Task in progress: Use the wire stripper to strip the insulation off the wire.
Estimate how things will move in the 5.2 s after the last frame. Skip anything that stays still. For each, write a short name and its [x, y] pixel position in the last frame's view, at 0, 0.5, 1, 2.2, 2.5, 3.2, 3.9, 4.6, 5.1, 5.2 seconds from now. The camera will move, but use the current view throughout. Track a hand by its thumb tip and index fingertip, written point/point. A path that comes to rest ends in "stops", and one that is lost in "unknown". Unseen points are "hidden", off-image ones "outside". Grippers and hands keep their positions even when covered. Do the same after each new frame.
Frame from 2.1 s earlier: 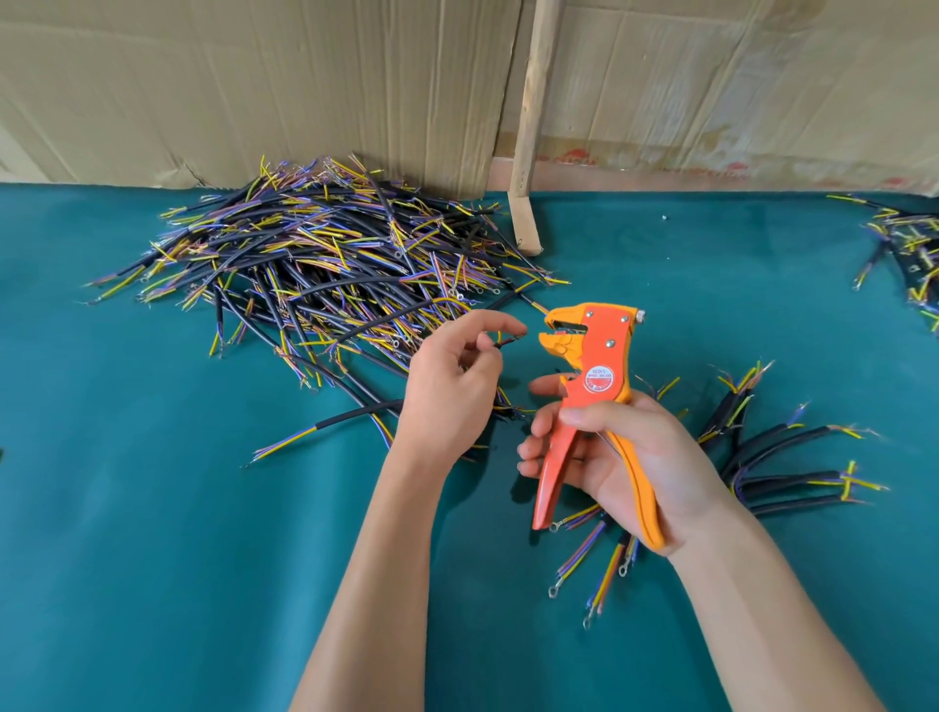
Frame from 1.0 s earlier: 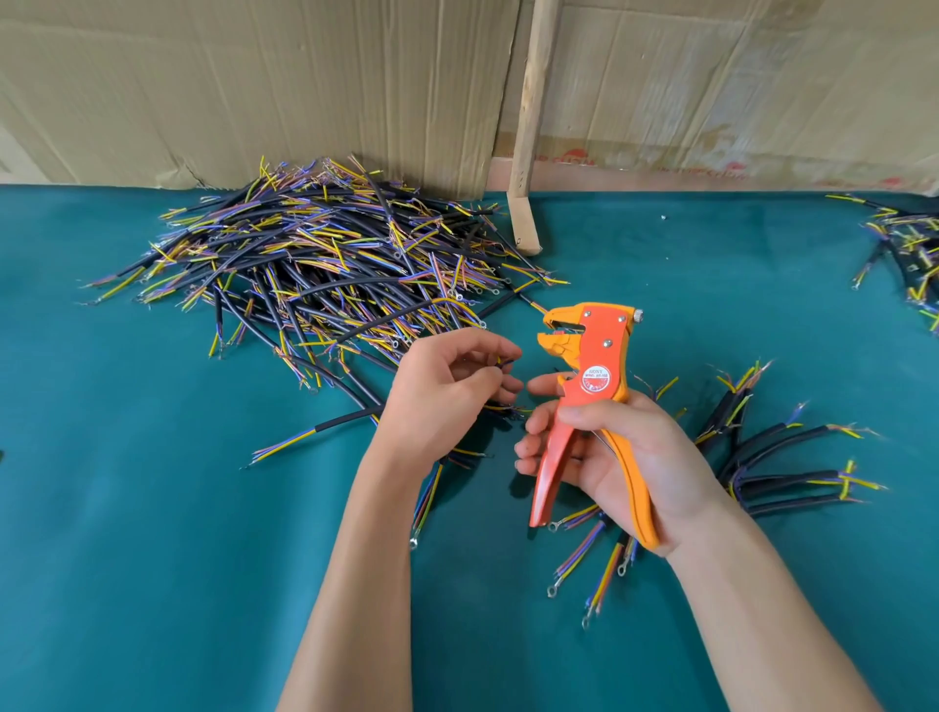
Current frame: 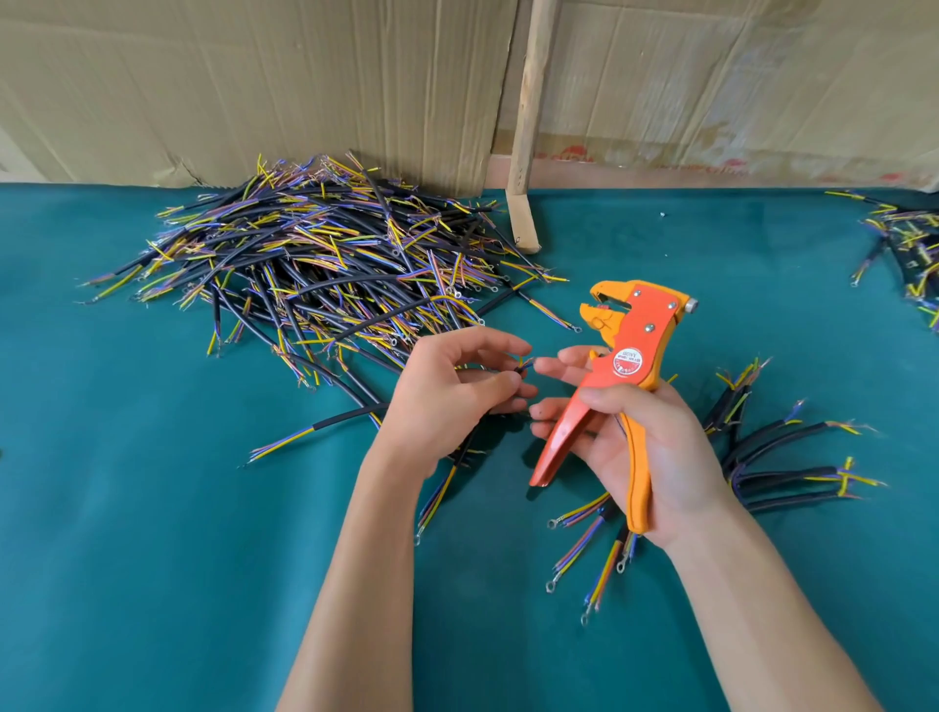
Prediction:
orange wire stripper: [625, 368] [621, 369] [622, 369] [594, 379] [604, 375] [620, 370] stops
black cable with yellow and purple leads: [464, 446] [466, 446] [466, 446] [507, 401] [502, 374] [496, 436] [485, 454] [482, 435] stops
left hand: [509, 380]/[525, 355] [511, 382]/[530, 355] [507, 381]/[526, 355] [511, 371]/[514, 364] [512, 385]/[521, 370] [522, 390]/[540, 379] [503, 402]/[530, 358] [524, 385]/[543, 364] [534, 392]/[550, 374] [531, 387]/[545, 375]
right hand: [581, 401]/[560, 361] [577, 401]/[561, 362] [578, 400]/[557, 359] [553, 406]/[526, 371] [566, 401]/[537, 368] [579, 393]/[560, 356] [576, 398]/[557, 361] [581, 392]/[570, 361] [583, 392]/[562, 355] [582, 393]/[556, 355]

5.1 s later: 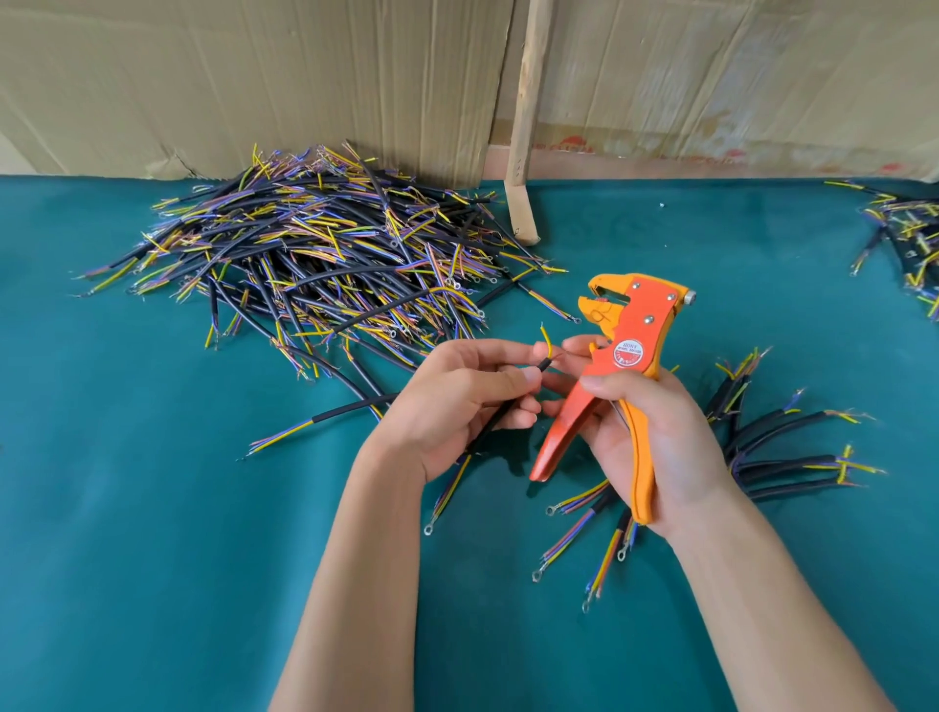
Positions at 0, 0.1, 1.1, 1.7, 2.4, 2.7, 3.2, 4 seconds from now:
orange wire stripper: [627, 360] [625, 360] [608, 367] [604, 367] [596, 373] stops
black cable with yellow and purple leads: [487, 427] [486, 423] [511, 330] [482, 341] [484, 346] stops
left hand: [534, 382]/[550, 364] [531, 377]/[545, 366] [506, 339]/[516, 331] [493, 327]/[515, 319] [499, 332]/[520, 324] stops
right hand: [583, 381]/[562, 345] [582, 383]/[556, 345] [570, 400]/[541, 360] [564, 373]/[523, 360] [547, 384]/[521, 385] [546, 383]/[523, 387] stops

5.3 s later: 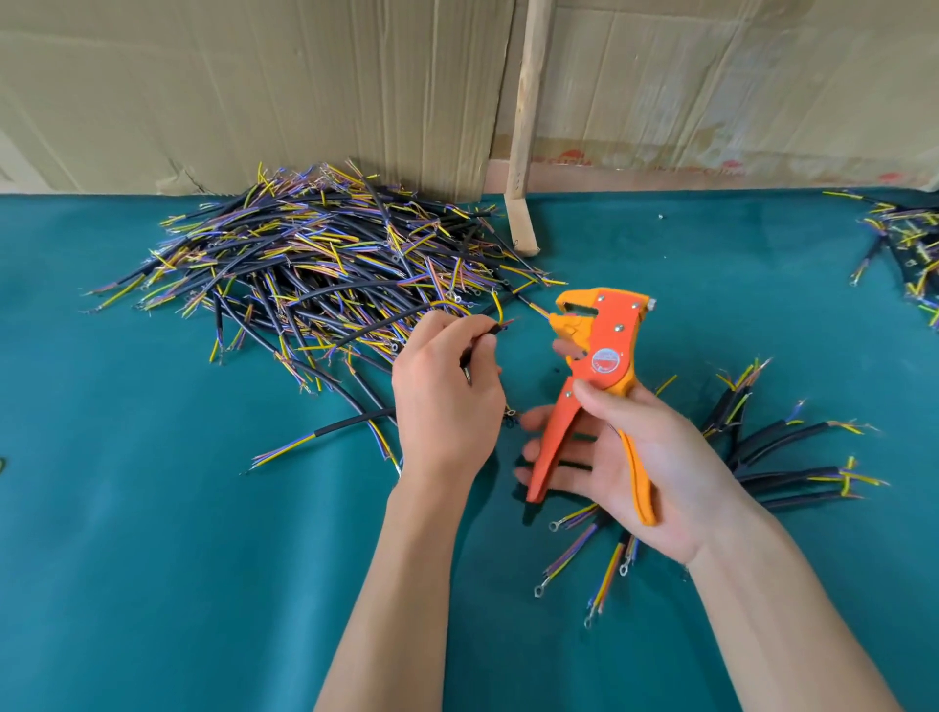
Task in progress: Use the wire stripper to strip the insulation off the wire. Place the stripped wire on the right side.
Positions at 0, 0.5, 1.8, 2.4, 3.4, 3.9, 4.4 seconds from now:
orange wire stripper: [605, 367] [573, 383] [573, 384] [608, 362] [835, 360] [701, 373] [678, 379]
black cable with yellow and purple leads: [471, 349] [476, 352] [478, 360] [470, 351] [636, 465] hidden hidden
left hand: [481, 332]/[497, 325] [484, 337]/[499, 326] [485, 341]/[497, 330] [481, 331]/[498, 327] [555, 382]/[577, 364] [428, 418]/[457, 404] [472, 362]/[446, 366]
right hand: [567, 384]/[541, 345] [527, 425]/[513, 421] [525, 426]/[533, 427] [544, 400]/[530, 380] [776, 377]/[739, 353] [626, 412]/[636, 383] [619, 433]/[606, 403]

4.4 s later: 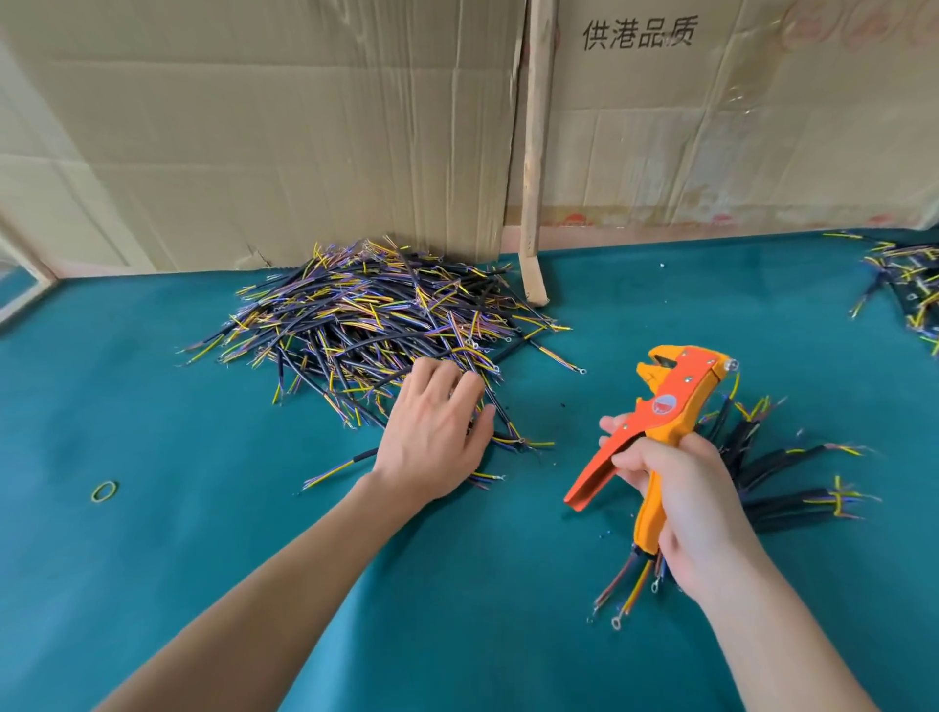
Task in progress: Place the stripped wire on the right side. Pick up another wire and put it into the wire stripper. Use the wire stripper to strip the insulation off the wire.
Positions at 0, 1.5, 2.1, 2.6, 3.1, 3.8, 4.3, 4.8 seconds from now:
orange wire stripper: [665, 410] [666, 401] [596, 377] [634, 390] [621, 397] [613, 403] [599, 407] [584, 414]
black cable with yellow and purple leads: hidden [533, 437] [532, 391] [520, 430] [511, 433] [504, 432] [510, 436] [496, 444]
left hand: [487, 399]/[465, 403] [502, 461]/[500, 453] [510, 398]/[542, 383] [535, 414]/[548, 418] [529, 419]/[541, 404] [525, 422]/[533, 403] [536, 424]/[536, 423] [519, 430]/[530, 417]
right hand: [616, 459]/[603, 432] [629, 465]/[601, 416] [568, 444]/[528, 397] [596, 452]/[571, 408] [593, 462]/[562, 422] [583, 464]/[554, 422] [579, 468]/[547, 432] [570, 480]/[529, 431]

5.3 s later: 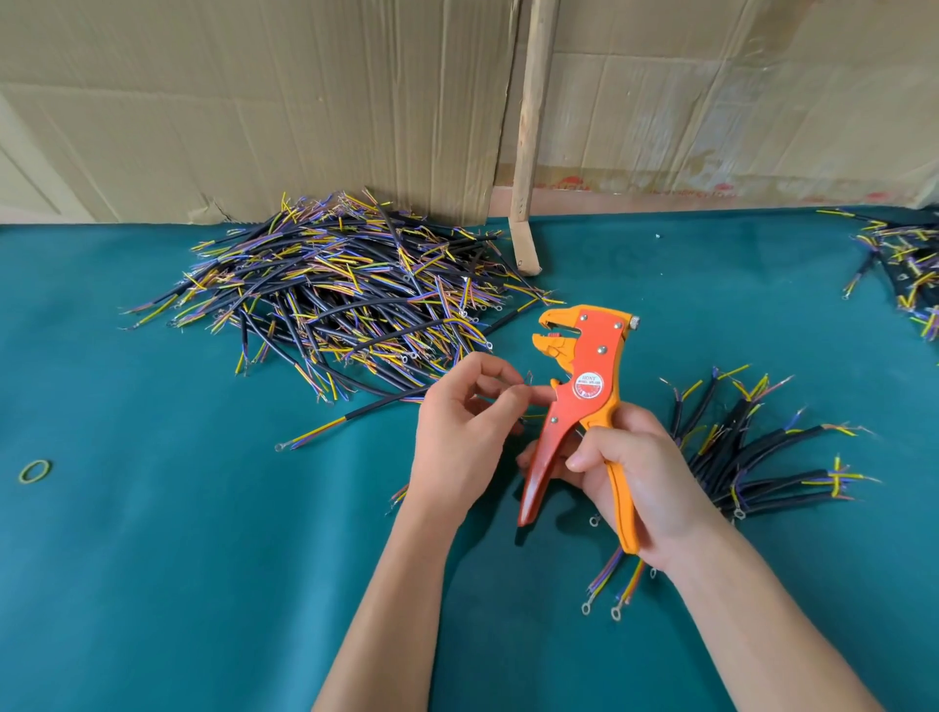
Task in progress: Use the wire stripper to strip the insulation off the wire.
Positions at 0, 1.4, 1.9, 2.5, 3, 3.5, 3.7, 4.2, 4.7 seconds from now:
orange wire stripper: [587, 392] [572, 410] [579, 402] [560, 417] [564, 415] [567, 414] [569, 410] [566, 408] [575, 403]
black cable with yellow and purple leads: [483, 407] [495, 379] [496, 378] [458, 401] [464, 399] [465, 398] [462, 401] stops
left hand: [517, 396]/[519, 391] [492, 389]/[503, 370] [492, 391]/[501, 374] [481, 387]/[491, 370] [485, 390]/[495, 372] [485, 389]/[497, 374] [484, 391]/[495, 376] [480, 387]/[490, 370] [474, 384]/[482, 369]
right hand: [567, 464]/[522, 408] [532, 446]/[513, 449] [525, 415]/[545, 447] [524, 464]/[508, 451] [521, 453]/[516, 453] [517, 445]/[538, 455] [517, 436]/[551, 463] [516, 447]/[510, 447] [542, 419]/[513, 428]

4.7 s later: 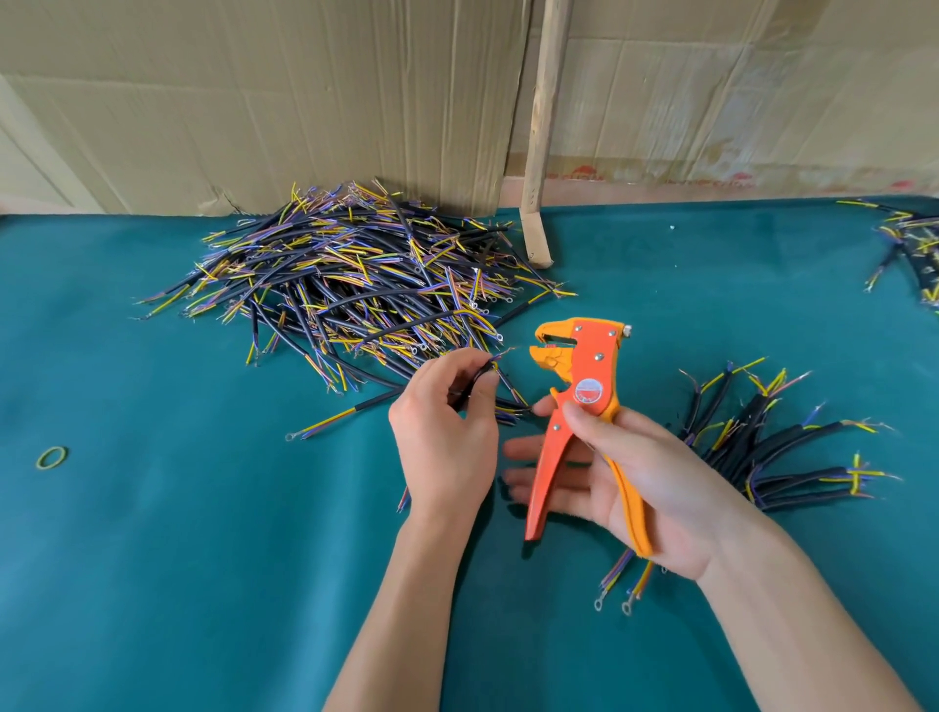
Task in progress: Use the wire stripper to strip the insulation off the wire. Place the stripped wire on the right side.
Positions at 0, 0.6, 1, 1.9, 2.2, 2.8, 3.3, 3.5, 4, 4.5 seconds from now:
orange wire stripper: [587, 396] [565, 411] [577, 410] [578, 411] [589, 403] [668, 365] [770, 359] [854, 360] [703, 361] [710, 380]
black cable with yellow and purple leads: [465, 392] [464, 394] [472, 393] [472, 395] [473, 396] [515, 402] [604, 371] [631, 456] hidden hidden
left hand: [484, 376]/[492, 361] [482, 377]/[486, 363] [488, 385]/[498, 370] [490, 386]/[502, 373] [494, 386]/[506, 373] [533, 379]/[549, 370] [621, 379]/[615, 379] [672, 367]/[655, 377] [439, 319]/[441, 304] [484, 307]/[483, 299]
right hand: [554, 412]/[524, 420] [516, 463]/[504, 457] [530, 459]/[523, 449] [528, 449]/[553, 470] [529, 422]/[565, 464] [608, 398]/[585, 376] [691, 375]/[698, 354] [757, 371]/[775, 346] [642, 387]/[620, 367] [650, 397]/[642, 388]

